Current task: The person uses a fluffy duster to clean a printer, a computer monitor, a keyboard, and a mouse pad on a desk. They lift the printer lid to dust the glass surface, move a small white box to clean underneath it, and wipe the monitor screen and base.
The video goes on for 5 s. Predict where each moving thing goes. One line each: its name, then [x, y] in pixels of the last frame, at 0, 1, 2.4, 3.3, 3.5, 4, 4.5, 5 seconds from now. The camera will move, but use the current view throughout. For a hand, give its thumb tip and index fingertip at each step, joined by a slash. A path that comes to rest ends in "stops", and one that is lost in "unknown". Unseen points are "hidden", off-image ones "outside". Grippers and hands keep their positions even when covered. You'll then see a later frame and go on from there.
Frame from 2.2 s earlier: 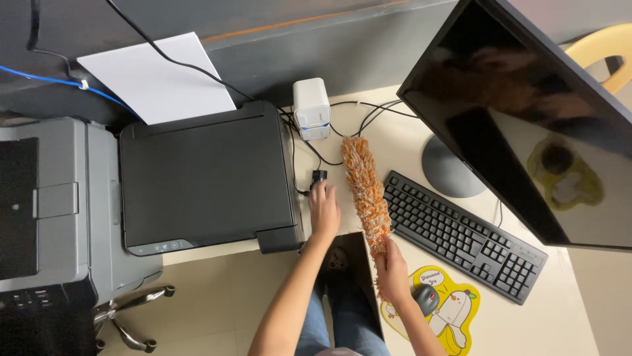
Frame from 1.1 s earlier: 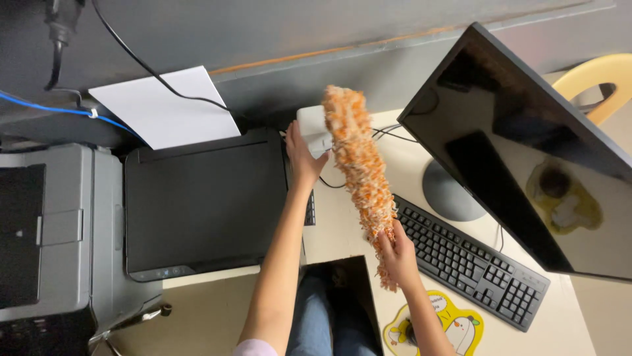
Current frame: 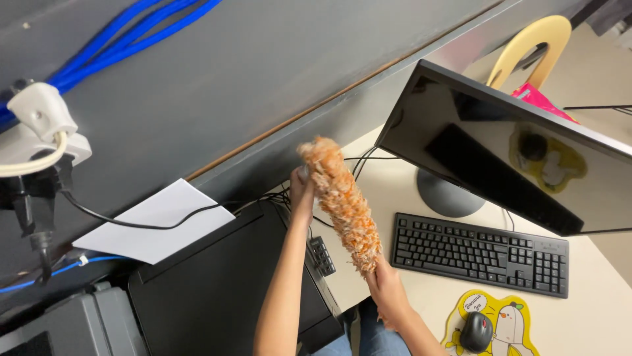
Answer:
orange fluffy duster: [349, 218] [343, 224] [386, 213] [356, 257] [363, 244] [368, 234] [371, 230] [378, 224]
white cube speaker: [305, 174] [290, 178] [309, 194] [301, 190] [281, 201] [261, 219] [262, 221] [251, 224]
white cube speaker: [320, 204] [320, 204] [320, 204] [320, 204] [320, 204] [320, 204] [320, 204] [317, 190]
left hand: [315, 171]/[307, 168] [276, 181]/[296, 174] [335, 216]/[326, 180] [309, 217]/[277, 186] [289, 227]/[255, 191] [263, 249]/[239, 199] [281, 232]/[255, 210] [325, 208]/[311, 170]
right hand: [367, 268]/[369, 252] [366, 270]/[366, 260] [411, 249]/[408, 233] [374, 269]/[370, 261] [384, 262]/[380, 251] [390, 255]/[386, 243] [392, 253]/[388, 243] [398, 248]/[395, 235]

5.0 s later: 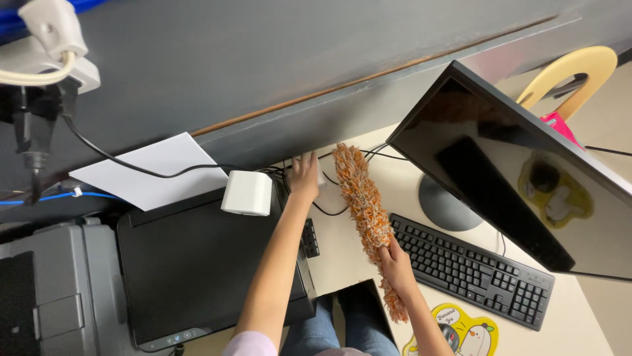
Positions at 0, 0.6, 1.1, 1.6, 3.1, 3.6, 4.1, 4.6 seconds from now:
orange fluffy duster: [368, 220] [367, 209] [359, 211] [368, 205] [346, 255] [354, 233] [366, 238] [347, 238]
white cube speaker: [315, 174] [321, 169] [312, 176] [317, 173] [303, 164] [305, 176] [321, 198] [303, 227]
left hand: [319, 194]/[313, 153] [329, 189]/[309, 155] [308, 169]/[292, 173] [306, 168]/[299, 164] [290, 171]/[310, 170] [289, 176]/[311, 175] [328, 212]/[302, 177] [309, 242]/[299, 194]
right hand: [382, 247]/[383, 234] [380, 243]/[378, 231] [372, 246]/[373, 236] [379, 242]/[381, 230] [358, 283]/[354, 268] [357, 265]/[360, 255] [375, 264]/[376, 250] [357, 259]/[353, 249]

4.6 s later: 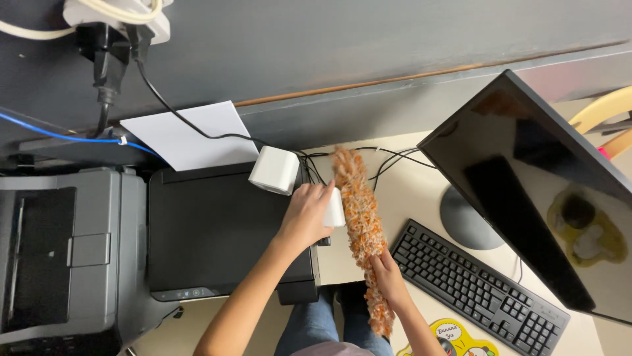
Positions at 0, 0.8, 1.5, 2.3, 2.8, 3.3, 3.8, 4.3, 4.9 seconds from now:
orange fluffy duster: [365, 232] [370, 236] [374, 223] [390, 213] [398, 201] [387, 171] [332, 155] [337, 163] [390, 190]
white cube speaker: [331, 208] [335, 186] [338, 160] [343, 191] [332, 191] [339, 191] stops
bunch of black cables: [375, 160] [375, 160] [375, 160] [375, 160] [375, 160] [315, 142] [365, 134] [363, 144] [334, 153]
left hand: [331, 226]/[330, 178] [328, 195]/[340, 169] [330, 181]/[332, 140] [342, 208]/[344, 176] [344, 201]/[343, 176] [336, 168]/[328, 155] [331, 164]/[323, 150] [335, 180]/[326, 165] [333, 179]/[327, 163]
right hand: [372, 255]/[369, 245] [377, 260]/[379, 255] [385, 235]/[389, 228] [392, 237]/[397, 228] [411, 227]/[417, 223] [395, 185]/[399, 171] [344, 154]/[340, 155] [349, 165]/[349, 166] [405, 201]/[404, 192]

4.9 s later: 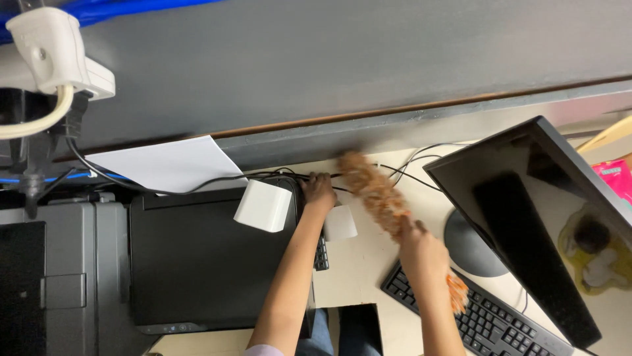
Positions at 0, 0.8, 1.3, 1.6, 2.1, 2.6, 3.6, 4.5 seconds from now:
orange fluffy duster: [393, 218] [413, 224] [407, 230] [408, 252] [409, 233] [407, 260] [416, 235] [409, 259]
white cube speaker: [341, 222] [341, 222] [341, 222] [341, 222] [341, 222] [341, 222] [331, 215] [323, 176]
bunch of black cables: [334, 180] [342, 185] [338, 183] [337, 182] [342, 179] [350, 173] [359, 180] [359, 180]
left hand: [333, 193]/[326, 174] [330, 193]/[323, 171] [324, 182]/[325, 176] [321, 174]/[318, 166] [325, 177]/[324, 167] [326, 170]/[328, 164] [341, 230]/[328, 191] [319, 177]/[322, 150]
right hand: [409, 232]/[408, 219] [417, 251]/[430, 238] [420, 256]/[429, 252] [421, 275]/[426, 259] [410, 258]/[417, 248] [422, 287]/[425, 273] [421, 252]/[429, 244] [420, 281]/[427, 277]

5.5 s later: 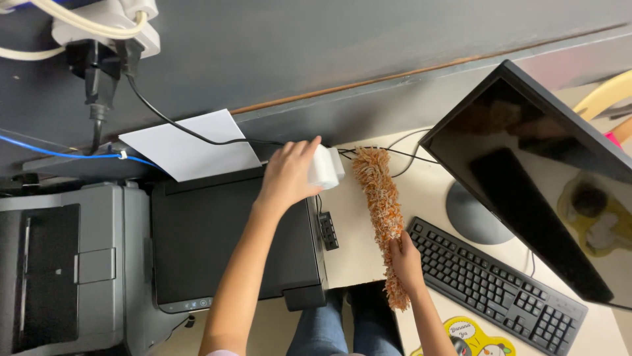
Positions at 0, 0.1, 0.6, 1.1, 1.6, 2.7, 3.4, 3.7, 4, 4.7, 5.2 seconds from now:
orange fluffy duster: [386, 220] [387, 221] [395, 212] [408, 218] [403, 205] [432, 214] [427, 242] [408, 232] [404, 237] [408, 260] [405, 289]
white cube speaker: [318, 167] [330, 164] [334, 160] [339, 152] stops
bunch of black cables: [351, 152] [351, 152] [351, 152] [351, 152] [362, 155] [380, 157] [381, 153] [379, 152] [375, 151] [390, 150] [390, 150]
left hand: [317, 189]/[317, 137] [331, 182]/[334, 133] [333, 176]/[338, 134] [367, 172]/[368, 154] [374, 182]/[378, 158] [392, 189]/[392, 162] [396, 161]/[396, 157] [397, 158]/[399, 156] [391, 159]/[399, 156] [391, 189]/[390, 183] [387, 232]/[378, 225]
right hand: [393, 240]/[397, 234] [393, 241]/[397, 236] [393, 231]/[398, 220] [407, 239]/[412, 230] [407, 227]/[412, 218] [433, 235]/[439, 228] [425, 276]/[431, 265] [415, 258]/[418, 251] [411, 269]/[417, 262] [399, 307]/[406, 301] [398, 336]/[407, 329]

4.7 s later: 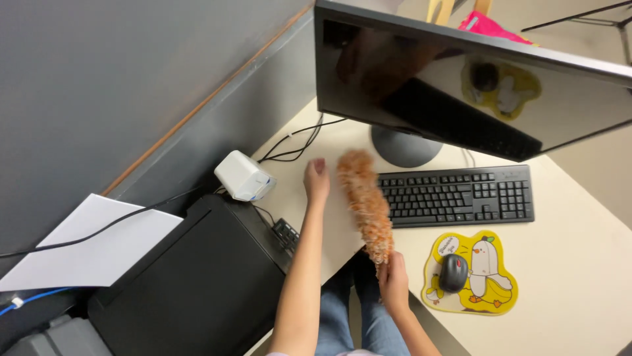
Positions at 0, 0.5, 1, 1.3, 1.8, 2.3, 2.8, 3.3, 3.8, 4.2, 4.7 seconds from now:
orange fluffy duster: [371, 218] [383, 244] [465, 258] [475, 265] [497, 267] [500, 242] [539, 274] [374, 224] [370, 213] [378, 213] [389, 209]
black computer mouse: [452, 273] [452, 273] [449, 265] [459, 260] [460, 262] [464, 262] [486, 267] [481, 283] stops
yellow banana mouse pad: [470, 274] [470, 274] [465, 271] [476, 265] [474, 261] [479, 262] [498, 271] [492, 286] stops
left hand: [325, 165]/[322, 161] [347, 203]/[337, 201] [425, 263]/[408, 239] [431, 254]/[402, 227] [430, 248]/[404, 225] [433, 247]/[407, 224] [453, 251]/[438, 226] [341, 188]/[339, 184] [318, 182]/[334, 186] [332, 183]/[330, 184] [333, 183]/[331, 179]
right hand: [387, 262]/[390, 252] [400, 287]/[404, 275] [464, 298]/[473, 289] [472, 305]/[479, 295] [472, 288]/[484, 287] [482, 264]/[492, 263] [509, 300]/[529, 301] [385, 263]/[391, 253] [385, 253]/[385, 248] [397, 259]/[397, 247] [406, 259]/[407, 247]

